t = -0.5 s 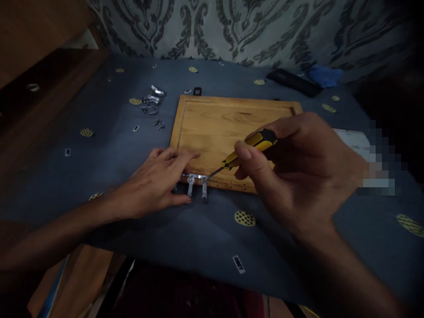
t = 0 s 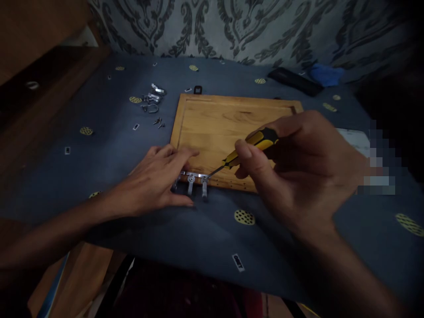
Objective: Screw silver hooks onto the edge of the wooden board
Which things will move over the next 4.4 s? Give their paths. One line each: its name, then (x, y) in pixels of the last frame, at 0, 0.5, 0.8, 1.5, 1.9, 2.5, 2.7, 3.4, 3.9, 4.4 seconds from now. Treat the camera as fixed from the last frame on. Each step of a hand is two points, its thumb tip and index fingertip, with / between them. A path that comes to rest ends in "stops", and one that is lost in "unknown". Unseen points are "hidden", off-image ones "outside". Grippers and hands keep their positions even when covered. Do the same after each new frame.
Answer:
yellow and black screwdriver: (245, 150) (244, 150) (243, 153) (244, 153) (244, 153) (243, 153) (243, 153) (244, 153) (231, 158) (223, 162)
left hand: (190, 199)/(199, 154) (198, 203)/(204, 157) (207, 204)/(209, 159) (205, 197)/(211, 153) (202, 200)/(212, 154) (188, 195)/(201, 151) (188, 195)/(201, 151) (190, 195)/(199, 152) stops
right hand: (221, 153)/(249, 153) (221, 153)/(250, 153) (221, 156)/(252, 158) (222, 156)/(257, 162) (220, 159)/(257, 162) (219, 157)/(252, 160) (220, 156)/(252, 160) (224, 155)/(255, 162) (223, 158)/(240, 155) (218, 161)/(227, 157)

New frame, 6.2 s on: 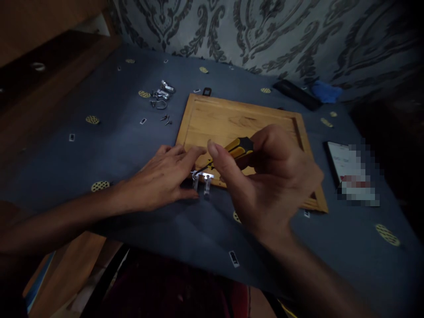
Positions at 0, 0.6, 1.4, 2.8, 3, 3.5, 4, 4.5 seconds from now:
yellow and black screwdriver: (227, 155) (235, 158) (245, 161) (269, 143) (235, 158) (230, 161) (224, 156) (223, 157)

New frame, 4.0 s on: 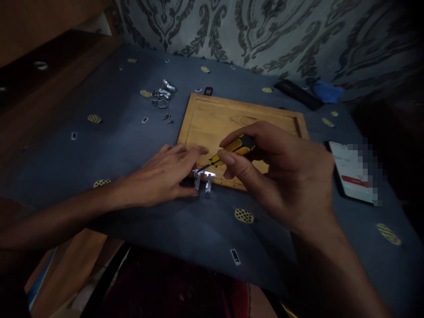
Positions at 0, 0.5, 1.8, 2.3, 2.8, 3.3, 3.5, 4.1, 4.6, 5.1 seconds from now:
yellow and black screwdriver: (227, 153) (226, 154) hidden (208, 157) (291, 147) (284, 169) (283, 163) (232, 156) (224, 155) (216, 153)
left hand: (197, 191)/(208, 160) (198, 190)/(209, 160) (198, 187)/(205, 165) (198, 190)/(200, 172) (197, 191)/(208, 154) (202, 194)/(214, 155) (199, 193)/(212, 153) (196, 192)/(208, 161) (197, 188)/(204, 170) (202, 190)/(203, 171)
right hand: (215, 154)/(222, 154) (205, 152)/(221, 155) (210, 123)/(205, 160) (210, 111)/(217, 166) unknown

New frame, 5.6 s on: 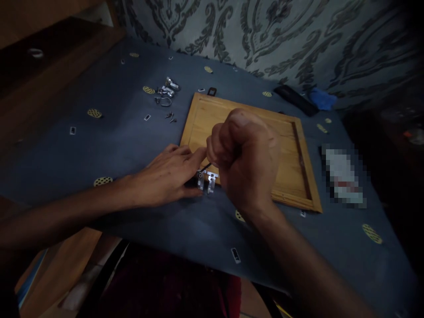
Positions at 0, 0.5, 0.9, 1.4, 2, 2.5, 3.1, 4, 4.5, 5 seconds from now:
yellow and black screwdriver: (221, 154) (222, 155) (262, 159) (271, 168) (289, 174) (289, 175) (291, 177) (293, 177) (283, 168) (270, 166)
left hand: (203, 191)/(206, 165) (202, 192)/(207, 165) (200, 190)/(210, 158) (205, 197)/(215, 158) (211, 195)/(224, 161) (205, 193)/(218, 156) (207, 196)/(217, 152) (209, 191)/(222, 158) stops
right hand: (220, 112)/(238, 156) (231, 108)/(242, 161) (283, 110)/(292, 171) (289, 138)/(299, 180) (313, 139)/(317, 189) (322, 141)/(318, 191) (321, 143)/(326, 192) (320, 144)/(324, 194) (306, 132)/(311, 183) (278, 137)/(292, 178)

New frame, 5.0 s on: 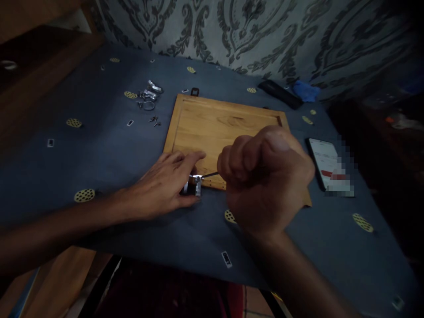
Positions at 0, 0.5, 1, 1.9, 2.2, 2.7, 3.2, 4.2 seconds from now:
yellow and black screwdriver: (238, 167) (232, 166) (234, 165) (233, 165) (228, 153) (219, 161) (222, 164) (237, 164)
left hand: (195, 195)/(206, 158) (198, 196)/(207, 162) (199, 196)/(208, 168) (198, 196)/(206, 162) (200, 197)/(208, 165) (201, 196)/(207, 168) (200, 196)/(207, 166) (197, 197)/(206, 159)
right hand: (242, 137)/(261, 178) (236, 130)/(245, 175) (229, 155)/(216, 161) (212, 162)/(219, 168) (220, 141)/(217, 140) (229, 104)/(235, 173) (234, 111)/(235, 175) (266, 110)/(272, 178)

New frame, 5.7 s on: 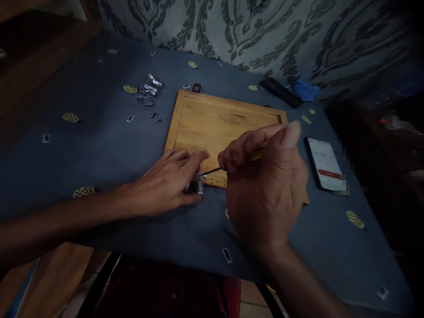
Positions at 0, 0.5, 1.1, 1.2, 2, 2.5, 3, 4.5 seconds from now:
yellow and black screwdriver: (244, 160) (251, 164) (238, 166) (234, 162) (246, 166) (244, 167) (248, 170) (246, 171)
left hand: (199, 194)/(208, 161) (197, 193)/(209, 159) (198, 195)/(207, 165) (198, 194)/(207, 166) (198, 193)/(209, 160) (199, 195)/(208, 160) (170, 127)/(173, 117) (148, 115)/(152, 108)

